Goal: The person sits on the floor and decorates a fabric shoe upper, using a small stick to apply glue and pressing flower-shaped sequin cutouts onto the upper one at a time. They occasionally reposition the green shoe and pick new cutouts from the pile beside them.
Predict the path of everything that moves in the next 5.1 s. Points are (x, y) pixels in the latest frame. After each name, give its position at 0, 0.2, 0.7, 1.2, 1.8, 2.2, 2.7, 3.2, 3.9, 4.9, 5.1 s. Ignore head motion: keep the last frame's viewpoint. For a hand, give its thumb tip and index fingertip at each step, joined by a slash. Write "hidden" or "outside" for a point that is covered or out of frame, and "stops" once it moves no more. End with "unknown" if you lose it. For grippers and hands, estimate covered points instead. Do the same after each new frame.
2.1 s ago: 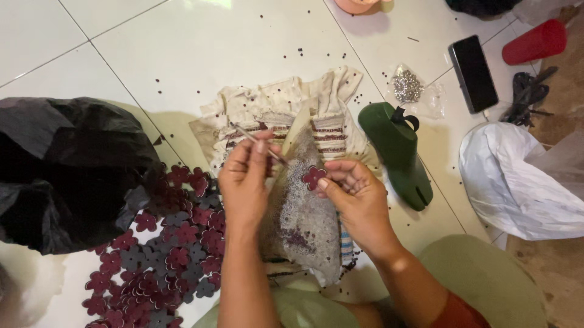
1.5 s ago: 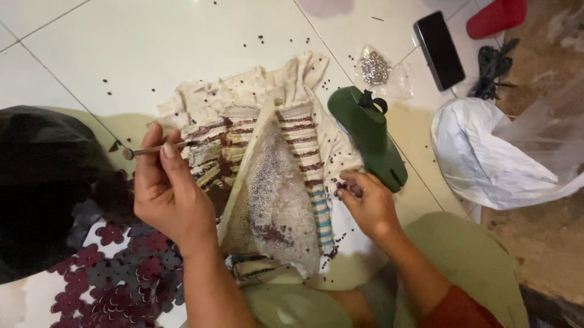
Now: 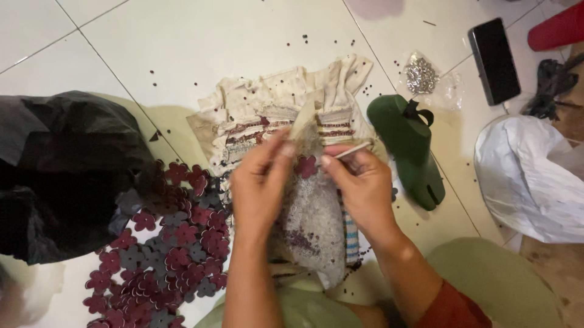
metal hole punch rod: (347, 152) (343, 156) (337, 158) (328, 165) (325, 174) (315, 170) (322, 169) hidden hidden (303, 154) (240, 140)
green shoe last: (405, 149) (405, 149) (405, 149) (405, 149) (405, 149) (405, 149) (400, 138) (360, 181) (369, 173) (355, 189) (367, 185)
left hand: (293, 155)/(286, 134) (271, 153)/(266, 136) (269, 151)/(264, 137) (270, 146)/(266, 130) (319, 177)/(321, 162) (307, 173)/(310, 164) (316, 174)/(316, 162) (317, 169)/(318, 156) (321, 166)/(317, 153) (304, 157)/(300, 153) (248, 138)/(246, 135)
right hand: (326, 160)/(325, 152) (325, 161)/(326, 152) (318, 163)/(317, 156) (311, 171)/(311, 164) (316, 175)/(319, 166) (410, 167)/(453, 144) (396, 190)/(428, 156) (373, 241)/(410, 172) (369, 228)/(397, 170) (362, 234)/(393, 178) (370, 227)/(395, 181)

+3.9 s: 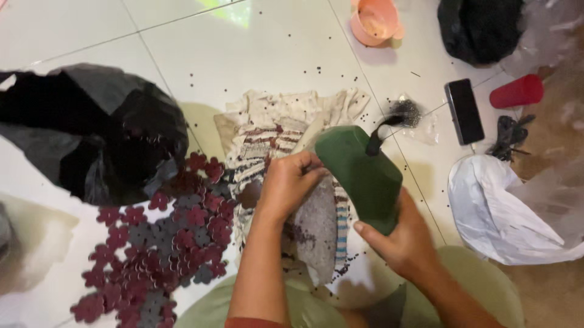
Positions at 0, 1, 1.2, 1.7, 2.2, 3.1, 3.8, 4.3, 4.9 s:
metal hole punch rod: hidden (310, 160) (261, 140) (248, 141) (224, 137) (162, 147) (235, 142) (293, 150) (298, 155)
green shoe last: (363, 179) (349, 196) (360, 194) (400, 167) (403, 175) stops
maroon flower cutout with grey back: (376, 207) (376, 207) (376, 207) (376, 207) (372, 208) hidden (359, 194) (317, 166) (315, 168)
left hand: (325, 171)/(322, 161) (310, 163)/(308, 159) (268, 139)/(266, 137) (247, 136)/(245, 131) (225, 134)/(219, 128) (155, 146)/(154, 144) (240, 133)/(240, 125) (291, 148)/(294, 144) (297, 155)/(300, 150)
right hand: (360, 226)/(385, 181) (352, 237)/(381, 191) (359, 231)/(382, 195) (393, 201)/(410, 183) (361, 202)/(366, 187) (352, 202)/(361, 193) (349, 201)/(358, 190) (318, 194)/(328, 167) (316, 190)/(325, 167)

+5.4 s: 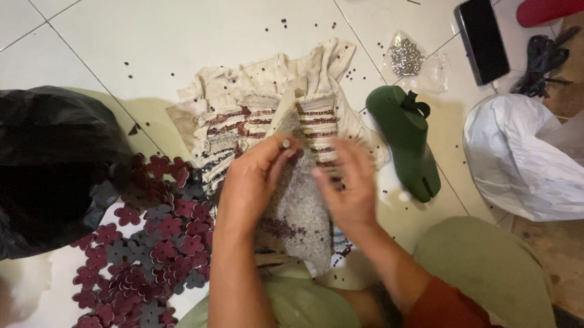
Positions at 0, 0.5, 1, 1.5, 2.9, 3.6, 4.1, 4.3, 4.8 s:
metal hole punch rod: (287, 145) (297, 148) (308, 143) hidden (300, 142) (279, 140) (172, 166) (211, 134) (152, 161)
green shoe last: (403, 140) (399, 123) (557, 136) (335, 159) (370, 131) (339, 125) stops
maroon flower cutout with grey back: (297, 154) hidden hidden hidden hidden (296, 152) (251, 169) hidden hidden
left hand: (290, 152)/(290, 140) (297, 155)/(296, 142) (299, 153)/(302, 142) (297, 151)/(291, 150) (294, 150)/(294, 137) (285, 151)/(284, 141) (175, 162)/(153, 155) (218, 133)/(195, 118) (315, 176)/(337, 149)
right hand: (325, 170)/(343, 141) (384, 159)/(412, 140) (439, 217)/(503, 139) (337, 213)/(364, 153) (356, 156)/(394, 126) (303, 152)/(309, 134) (261, 184)/(261, 164) (213, 207)/(212, 171) (238, 185)/(234, 164)

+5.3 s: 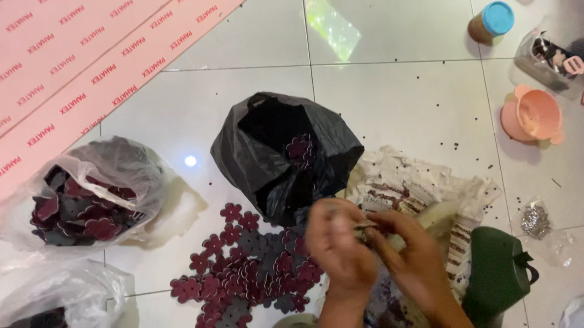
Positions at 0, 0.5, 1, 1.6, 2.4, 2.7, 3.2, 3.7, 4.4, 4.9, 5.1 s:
metal hole punch rod: (351, 221) (268, 228) (269, 220) (351, 214) (376, 211) (366, 207) (377, 199) (419, 236) (421, 241) (448, 266) (455, 274)
green shoe last: (496, 272) (496, 272) (496, 272) (496, 272) (496, 272) (496, 272) (496, 272) (496, 272) (496, 272) (496, 272) (508, 283)
maroon flower cutout: hidden hidden hidden hidden (401, 225) (399, 224) (434, 248) (417, 261) (421, 260) hidden hidden
bunch of grey-backed flower cutouts: hidden hidden hidden (387, 213) (400, 210) stops
left hand: (338, 210)/(354, 206) (266, 227)/(282, 217) (272, 214)/(285, 207) (349, 208)/(356, 193) (390, 218)/(385, 214) (379, 214)/(374, 208) (379, 201)/(384, 194) (420, 235)/(422, 230) (424, 243)/(427, 241) (443, 270)/(454, 262) (444, 274)/(453, 270)
right hand: (373, 238)/(375, 219) (283, 168)/(278, 138) (263, 153)/(272, 134) (400, 229)/(399, 208) (403, 233)/(405, 206) (403, 228)/(407, 220) (443, 254)/(442, 243) (424, 271)/(438, 252) (425, 274)/(443, 256) (450, 288)/(477, 275) (465, 303)/(529, 297)

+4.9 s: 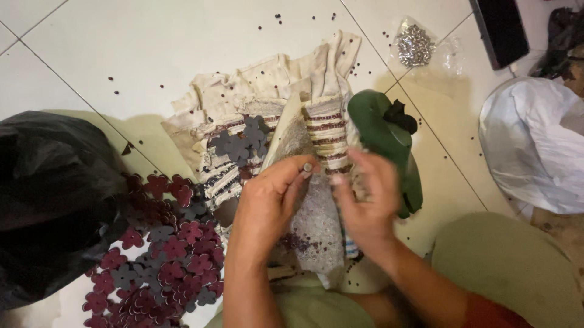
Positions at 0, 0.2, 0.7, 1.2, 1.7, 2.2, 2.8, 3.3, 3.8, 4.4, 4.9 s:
metal hole punch rod: (307, 169) (318, 172) (324, 161) hidden hidden hidden (291, 162) (280, 153) (55, 216) (99, 217) (198, 183)
green shoe last: (387, 146) (384, 138) (568, 160) (381, 174) (355, 182) (360, 166) (376, 141) stops
left hand: (304, 176)/(310, 160) (307, 179)/(314, 169) (311, 174)/(317, 161) (310, 171)/(317, 159) (309, 169)/(308, 166) (311, 172)/(312, 162) (299, 169)/(303, 154) (275, 155)/(270, 146) (45, 224)/(31, 203) (102, 209)/(97, 184) (205, 160)/(206, 151)
right hand: (338, 178)/(354, 149) (366, 178)/(415, 135) (449, 239)/(506, 164) (388, 241)/(428, 173) (367, 238)/(395, 180) (352, 232)/(390, 167) (368, 176)/(406, 136) (319, 164)/(322, 144) (252, 170)/(244, 153) (228, 155)/(220, 133) (221, 139)/(228, 133)

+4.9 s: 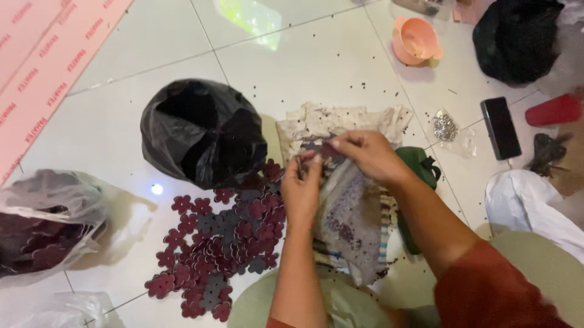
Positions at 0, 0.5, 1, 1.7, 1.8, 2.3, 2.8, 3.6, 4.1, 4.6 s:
metal hole punch rod: (303, 165) (378, 246) (365, 262) (397, 258) (397, 259) (395, 259) (396, 257) (395, 261) (371, 235) (314, 155)
maroon flower cutout: (328, 149) (392, 240) (388, 259) (409, 247) (410, 248) (420, 253) (416, 252) (413, 260) (403, 248) (375, 222)
left hand: (317, 150)/(315, 146) (396, 241)/(391, 239) (371, 259)/(375, 263) (406, 247)/(408, 251) (404, 248)/(408, 251) (409, 245)/(410, 248) (411, 238)/(410, 253) (405, 243)/(409, 256) (364, 205)/(376, 203) (322, 151)/(314, 137)
right hand: (329, 141)/(327, 142) (398, 252)/(391, 241) (408, 273)/(400, 260) (411, 254)/(396, 236) (413, 255)/(398, 237) (430, 242)/(408, 221) (417, 241)/(408, 243) (422, 259)/(411, 255) (411, 246)/(405, 245) (387, 220)/(381, 219)

